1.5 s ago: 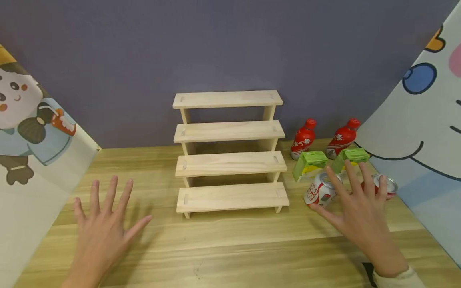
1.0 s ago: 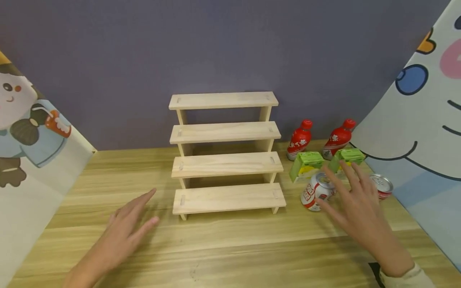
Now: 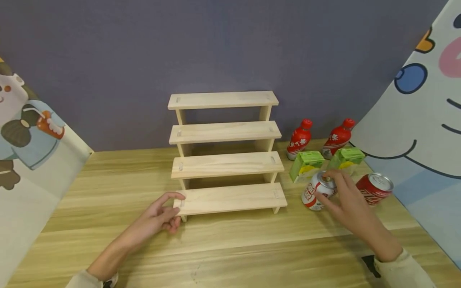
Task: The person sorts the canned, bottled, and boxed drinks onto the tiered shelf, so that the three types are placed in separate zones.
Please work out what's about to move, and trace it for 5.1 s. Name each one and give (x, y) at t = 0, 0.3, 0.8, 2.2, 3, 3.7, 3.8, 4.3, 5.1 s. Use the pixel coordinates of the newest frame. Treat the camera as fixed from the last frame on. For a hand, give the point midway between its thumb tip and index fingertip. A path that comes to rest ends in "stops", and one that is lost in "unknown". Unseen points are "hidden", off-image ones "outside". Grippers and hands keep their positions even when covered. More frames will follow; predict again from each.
white Coca-Cola can: (318, 191) (319, 191) (319, 191) (315, 179) (306, 164) (281, 138) (276, 134) (256, 113) (225, 83)
right hand: (323, 187) (323, 189) (323, 191) (319, 179) (309, 164) (283, 137) (278, 131) (256, 106) (220, 68)

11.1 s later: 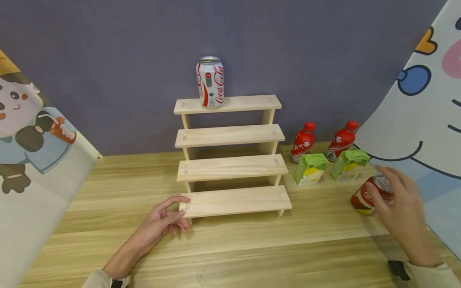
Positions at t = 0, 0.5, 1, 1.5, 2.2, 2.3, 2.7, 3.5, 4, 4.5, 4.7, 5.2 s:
red Coca-Cola can: (371, 195) (371, 195) (371, 194) (371, 194) (371, 195) (371, 195) (371, 195) (364, 185) (358, 175) (349, 168) (346, 164) (336, 154)
right hand: (377, 176) (384, 180) (380, 187) (379, 189) (379, 188) (380, 189) (378, 190) (370, 181) (366, 171) (354, 164) (351, 161) (342, 151)

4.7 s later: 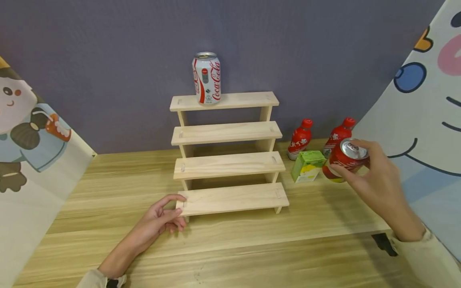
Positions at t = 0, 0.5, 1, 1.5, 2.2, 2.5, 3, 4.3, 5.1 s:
red Coca-Cola can: (345, 160) (336, 150) (330, 141) (316, 127) (286, 93) (274, 83) (264, 78) (253, 77) (253, 76)
right hand: (348, 157) (339, 148) (332, 138) (318, 121) (286, 85) (274, 71) (260, 64) (248, 61) (253, 63)

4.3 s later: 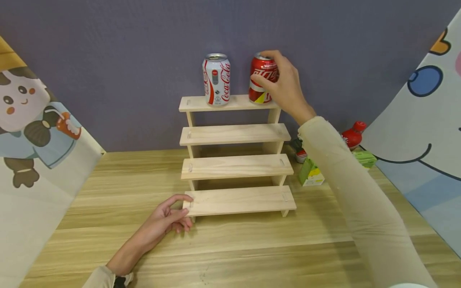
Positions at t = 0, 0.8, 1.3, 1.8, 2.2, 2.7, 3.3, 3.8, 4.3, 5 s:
right hand: (258, 62) (263, 64) (277, 70) (292, 80) (297, 97) (304, 125) (316, 151) (320, 158) (316, 164) (316, 164)

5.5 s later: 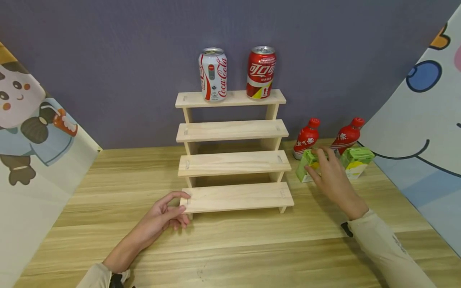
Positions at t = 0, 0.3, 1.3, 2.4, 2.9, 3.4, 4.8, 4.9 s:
green juice carton: (309, 166) (309, 165) (310, 163) (311, 154) (303, 143) (283, 137) (218, 115) (215, 114)
right hand: (313, 160) (312, 160) (314, 155) (315, 145) (306, 137) (284, 129) (214, 102) (212, 100)

